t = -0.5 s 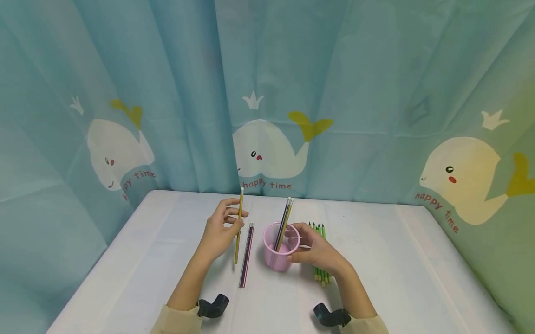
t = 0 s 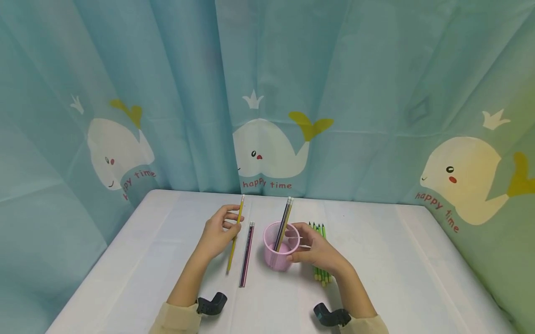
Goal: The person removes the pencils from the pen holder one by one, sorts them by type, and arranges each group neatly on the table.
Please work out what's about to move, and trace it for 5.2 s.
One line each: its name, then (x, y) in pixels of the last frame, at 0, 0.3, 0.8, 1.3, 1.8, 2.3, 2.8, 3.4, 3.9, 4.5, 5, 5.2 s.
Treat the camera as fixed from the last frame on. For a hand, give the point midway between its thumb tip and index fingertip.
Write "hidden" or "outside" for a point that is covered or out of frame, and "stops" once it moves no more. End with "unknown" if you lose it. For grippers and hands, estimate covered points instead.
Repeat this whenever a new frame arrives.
yellow pencil with eraser: (235, 236) (235, 239) (234, 245) (236, 249) (241, 252) stops
dark blue striped pencil: (282, 225) (282, 225) (282, 225) (282, 225) (282, 225) (282, 225) (282, 225) (273, 224) (266, 227) (262, 223) (255, 220) (252, 217)
yellow and black striped pencil: (285, 225) (285, 225) (285, 225) (285, 225) (285, 225) (285, 225) (285, 225) (276, 223) stops
left hand: (239, 216) (240, 222) (240, 228) (238, 233) (241, 230) (262, 229) (286, 243) (280, 235) (271, 230) (264, 223) (255, 215) (250, 214)

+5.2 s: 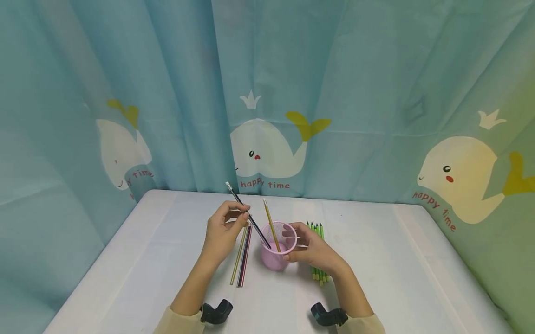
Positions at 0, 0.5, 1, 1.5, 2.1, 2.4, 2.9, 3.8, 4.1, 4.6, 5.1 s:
dark blue striped pencil: (249, 216) (241, 206) (233, 208) (228, 221) (228, 227) (228, 233) (229, 245) (235, 249) stops
left hand: (247, 213) (234, 204) (229, 198) (229, 208) (232, 211) (231, 217) (234, 230) (237, 234) (237, 232) (247, 219) (265, 223)

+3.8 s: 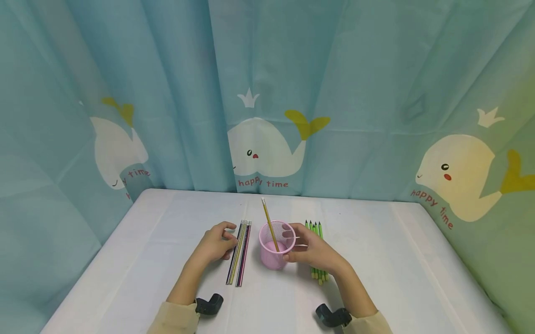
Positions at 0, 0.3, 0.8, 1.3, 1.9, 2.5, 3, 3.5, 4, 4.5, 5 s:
yellow and black striped pencil: (270, 225) (270, 225) (270, 225) (270, 225) (270, 225) (269, 226) (266, 225) (263, 221) (258, 216) (251, 213) (245, 211)
left hand: (236, 235) (236, 232) (246, 220) (264, 225) (272, 231) (270, 230) (269, 227) (267, 223) (260, 218) (249, 211) (243, 208)

